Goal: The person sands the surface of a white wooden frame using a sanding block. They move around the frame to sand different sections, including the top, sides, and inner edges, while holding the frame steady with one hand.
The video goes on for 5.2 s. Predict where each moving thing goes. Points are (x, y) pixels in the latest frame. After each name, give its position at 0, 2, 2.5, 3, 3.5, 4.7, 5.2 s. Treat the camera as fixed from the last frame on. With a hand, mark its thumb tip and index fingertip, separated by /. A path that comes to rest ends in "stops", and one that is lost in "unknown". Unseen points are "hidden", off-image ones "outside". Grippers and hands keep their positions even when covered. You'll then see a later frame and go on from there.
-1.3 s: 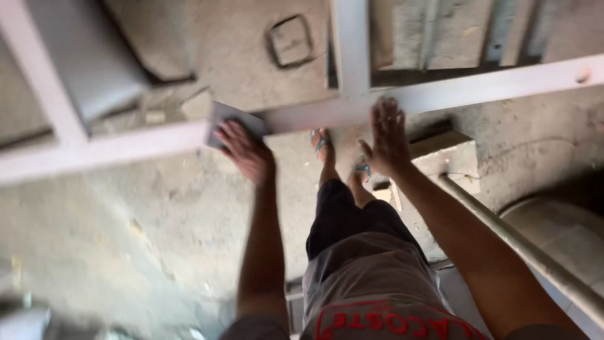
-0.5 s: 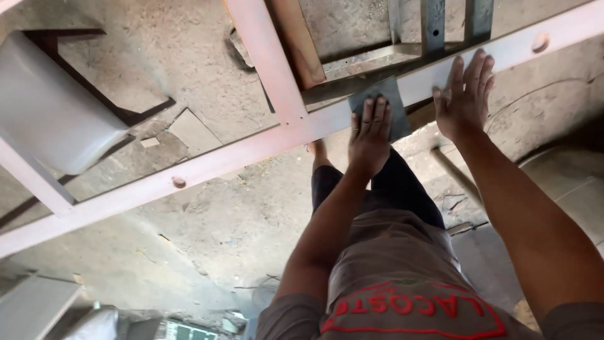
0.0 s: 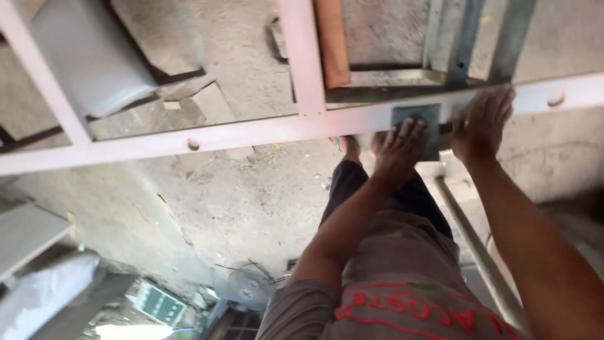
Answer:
dark gray sandpaper sheet: (415, 132) (96, 169) (122, 150) (156, 160) (154, 152) (140, 144) (153, 142)
left hand: (414, 153)/(427, 132) (98, 186)/(86, 172) (140, 151)/(120, 145) (147, 174)/(137, 154) (158, 161)/(140, 144) (157, 152)/(138, 142) (159, 157)/(147, 143)
right hand: (456, 111)/(489, 89) (299, 132)/(325, 108) (301, 127)/(328, 104) (301, 127)/(329, 102) (228, 148)/(233, 129) (245, 162)/(230, 132) (271, 158)/(264, 127)

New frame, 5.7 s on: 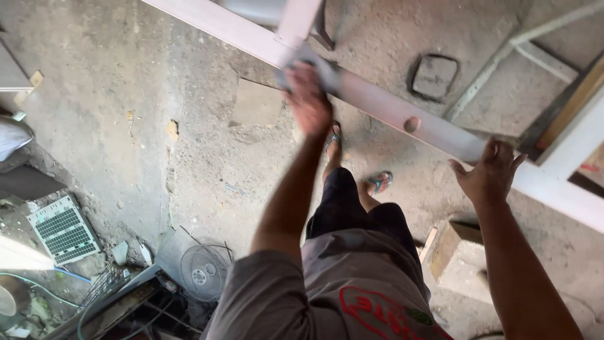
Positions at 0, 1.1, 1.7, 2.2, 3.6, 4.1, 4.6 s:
dark gray sandpaper sheet: (309, 74) hidden outside (234, 26) outside outside outside
right hand: (450, 162)/(491, 136) (370, 77)/(373, 95) (370, 75)/(374, 94) (375, 86)/(381, 94) (290, 10)/(323, 10) (285, 11)/(308, 13) (284, 11)/(310, 10)

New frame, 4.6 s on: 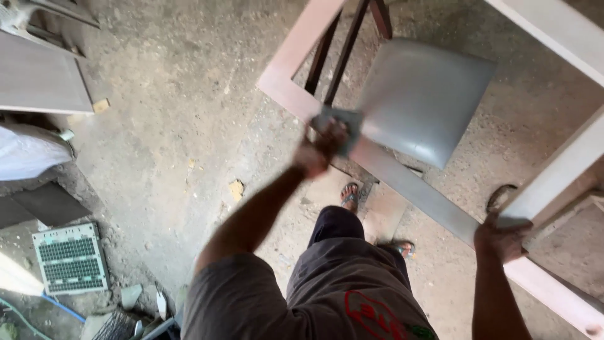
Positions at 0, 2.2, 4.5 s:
dark gray sandpaper sheet: (337, 129) (277, 78) outside
left hand: (328, 142)/(330, 120) (300, 103)/(292, 81) (329, 31)/outside
right hand: (497, 211)/(530, 222) (501, 231)/(533, 261) (489, 197)/(507, 220)

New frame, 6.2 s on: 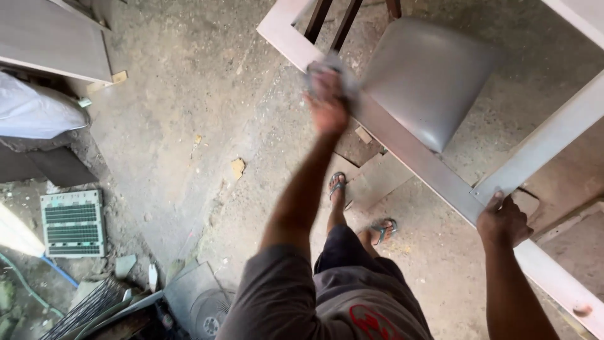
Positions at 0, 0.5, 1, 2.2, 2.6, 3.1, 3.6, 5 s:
dark gray sandpaper sheet: (330, 79) (306, 59) (316, 34) outside outside outside outside (553, 37)
left hand: (344, 95)/(334, 76) (322, 75)/(318, 57) (307, 49)/(326, 37) outside outside outside outside (528, 49)/(562, 34)
right hand: (502, 192)/(510, 196) (501, 190)/(490, 216) (495, 194)/(485, 223) (498, 204)/(492, 224) (489, 224)/(482, 235) (487, 219)/(479, 230) (485, 207)/(478, 225) (484, 199)/(477, 222)

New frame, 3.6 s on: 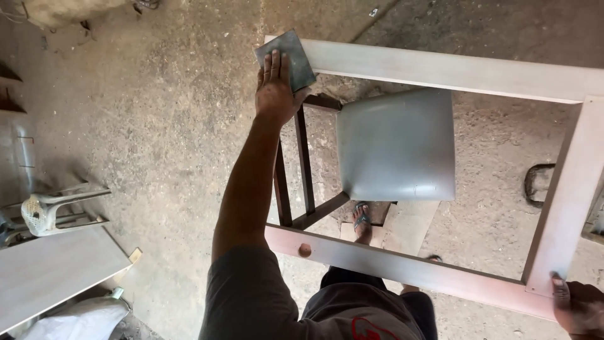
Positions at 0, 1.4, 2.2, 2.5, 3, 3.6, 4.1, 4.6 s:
dark gray sandpaper sheet: (286, 62) (507, 98) (270, 37) (275, 63) (259, 85) (514, 89) (271, 97) (313, 251)
left hand: (309, 87)/(281, 52) (491, 116)/(515, 93) (296, 59)/(279, 38) (289, 74)/(276, 48) (275, 84)/(251, 68) (503, 113)/(524, 85) (284, 111)/(275, 90) (333, 270)/(316, 241)
right hand: (555, 278)/(559, 295) (551, 279)/(559, 300) (556, 279)/(561, 296) (561, 275)/(569, 298) (546, 278)/(557, 301) (550, 276)/(556, 289) (568, 269)/(570, 281) (562, 259)/(569, 280)

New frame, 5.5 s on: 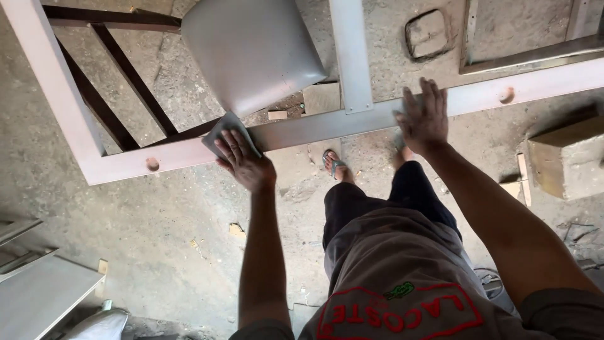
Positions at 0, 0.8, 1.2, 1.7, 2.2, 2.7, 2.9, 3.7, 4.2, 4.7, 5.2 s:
dark gray sandpaper sheet: (231, 141) (355, 31) outside (354, 15) (371, 119) outside outside outside outside outside outside
left hand: (260, 146)/(239, 131) (380, 44)/(362, 17) outside (377, 23)/outside (383, 126)/(375, 97) outside outside outside outside outside outside
right hand: (395, 115)/(404, 89) (533, 85)/(578, 59) (522, 88)/(571, 60) (526, 84)/(571, 59) (531, 86)/(574, 59) (528, 89)/(572, 62) (525, 89)/(571, 63) (524, 96)/(571, 68) (519, 102)/(564, 65) outside outside

